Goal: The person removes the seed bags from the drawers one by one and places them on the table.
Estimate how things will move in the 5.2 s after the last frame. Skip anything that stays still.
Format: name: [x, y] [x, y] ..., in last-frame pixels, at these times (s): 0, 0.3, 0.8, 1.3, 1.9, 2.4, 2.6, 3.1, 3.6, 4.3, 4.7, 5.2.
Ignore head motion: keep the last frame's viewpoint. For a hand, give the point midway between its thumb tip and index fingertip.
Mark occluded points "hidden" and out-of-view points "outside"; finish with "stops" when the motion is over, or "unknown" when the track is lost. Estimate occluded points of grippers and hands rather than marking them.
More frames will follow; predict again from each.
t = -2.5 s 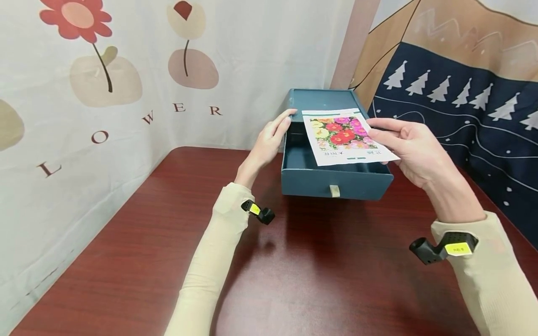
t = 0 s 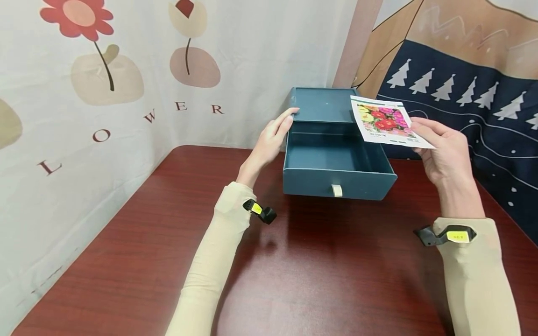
flower seed packet: [388, 122] [393, 121] [402, 116] [405, 120] [403, 129] [401, 134] [400, 136] [397, 147] [395, 156] [394, 163] [393, 168] [395, 184]
right hand: [406, 119] [410, 120] [418, 120] [419, 124] [417, 131] [413, 137] [408, 140] [407, 151] [399, 160] [396, 167] [393, 170] [389, 173]

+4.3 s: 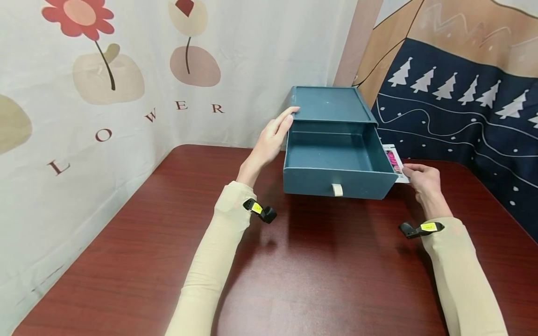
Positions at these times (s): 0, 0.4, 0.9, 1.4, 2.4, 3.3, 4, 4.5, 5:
flower seed packet: [395, 162] [393, 167] [396, 184] [393, 189] hidden [393, 188] stops
right hand: [397, 166] [394, 169] [390, 173] [391, 179] [389, 177] [392, 171] [392, 160] [394, 152] [394, 141]

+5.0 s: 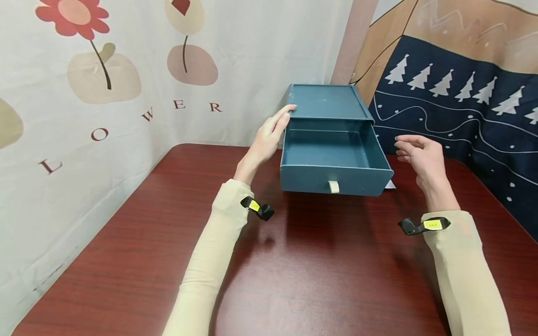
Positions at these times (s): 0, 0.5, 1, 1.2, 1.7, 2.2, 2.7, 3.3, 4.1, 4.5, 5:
right hand: [391, 139] [394, 130] [398, 123] [400, 120] [400, 115] [395, 112] [393, 114] [385, 128] [359, 150] [354, 159] [344, 172]

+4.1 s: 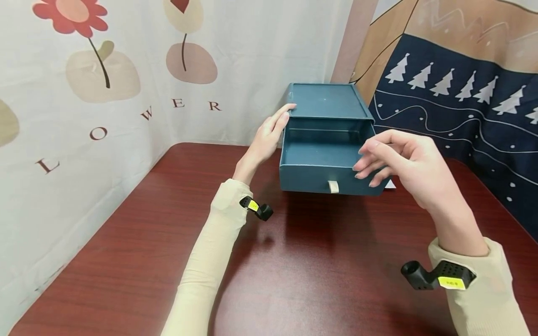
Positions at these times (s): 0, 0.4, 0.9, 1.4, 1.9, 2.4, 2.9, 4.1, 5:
blue drawer with white pull tab: [333, 160] [333, 160] [333, 160] [333, 160] [332, 159] [332, 159] [332, 154] [332, 147] [330, 144]
right hand: [357, 149] [353, 158] [342, 171] [333, 188] [324, 197] [322, 196] [321, 189] [322, 165] [320, 157]

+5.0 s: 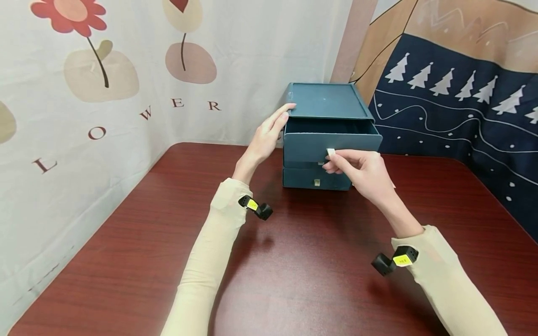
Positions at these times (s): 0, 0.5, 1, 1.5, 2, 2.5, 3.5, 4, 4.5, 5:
blue drawer with white pull tab: [330, 144] [330, 141] [329, 138] [329, 137] [328, 134] stops
right hand: [321, 157] [320, 152] [320, 148] [320, 145] [319, 141] [319, 139] [318, 137] [319, 137] [323, 144] [324, 151]

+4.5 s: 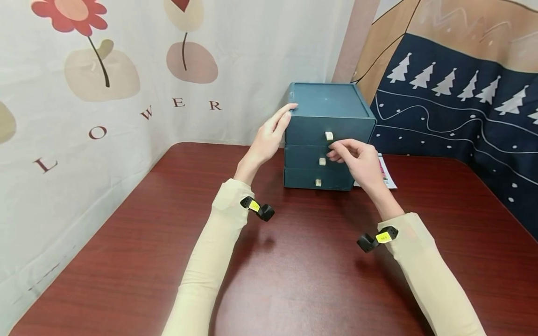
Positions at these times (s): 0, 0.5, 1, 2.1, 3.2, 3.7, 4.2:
right hand: [325, 145] [326, 151] [323, 158] [314, 163] [314, 166] stops

